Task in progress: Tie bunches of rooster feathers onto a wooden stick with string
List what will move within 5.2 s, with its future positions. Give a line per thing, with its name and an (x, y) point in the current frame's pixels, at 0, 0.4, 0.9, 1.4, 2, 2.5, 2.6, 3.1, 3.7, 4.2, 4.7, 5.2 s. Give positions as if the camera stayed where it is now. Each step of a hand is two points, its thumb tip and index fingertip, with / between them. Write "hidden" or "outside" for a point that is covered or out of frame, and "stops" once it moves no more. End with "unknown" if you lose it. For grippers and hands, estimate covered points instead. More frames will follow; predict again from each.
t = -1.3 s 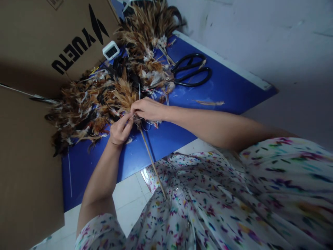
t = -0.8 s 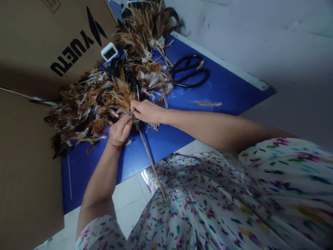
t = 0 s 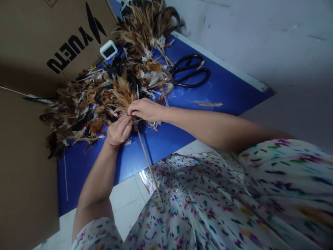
white string: (140, 124) (141, 126) (142, 123) (143, 122) (143, 121) (142, 120) (142, 119) (141, 117) (141, 117) (142, 121) stops
left hand: (130, 126)/(135, 121) (130, 124)/(134, 121) (130, 120)/(130, 121) (130, 120)/(128, 123) (132, 120)/(129, 122) (133, 120)/(127, 120) (134, 119)/(127, 119) (137, 119)/(135, 118) (135, 119)/(135, 119) (135, 119)/(135, 120) (134, 119)/(134, 120) (134, 118)/(131, 120)
right hand: (133, 114)/(129, 117) (134, 114)/(130, 115) (137, 111)/(135, 111) (143, 111)/(139, 112) (142, 109)/(139, 110) (138, 114)/(136, 117) (138, 115)/(136, 117) (138, 118)/(132, 115) (136, 109)/(132, 113) (128, 105)/(134, 113) (136, 115)/(134, 116) (136, 116)/(133, 117)

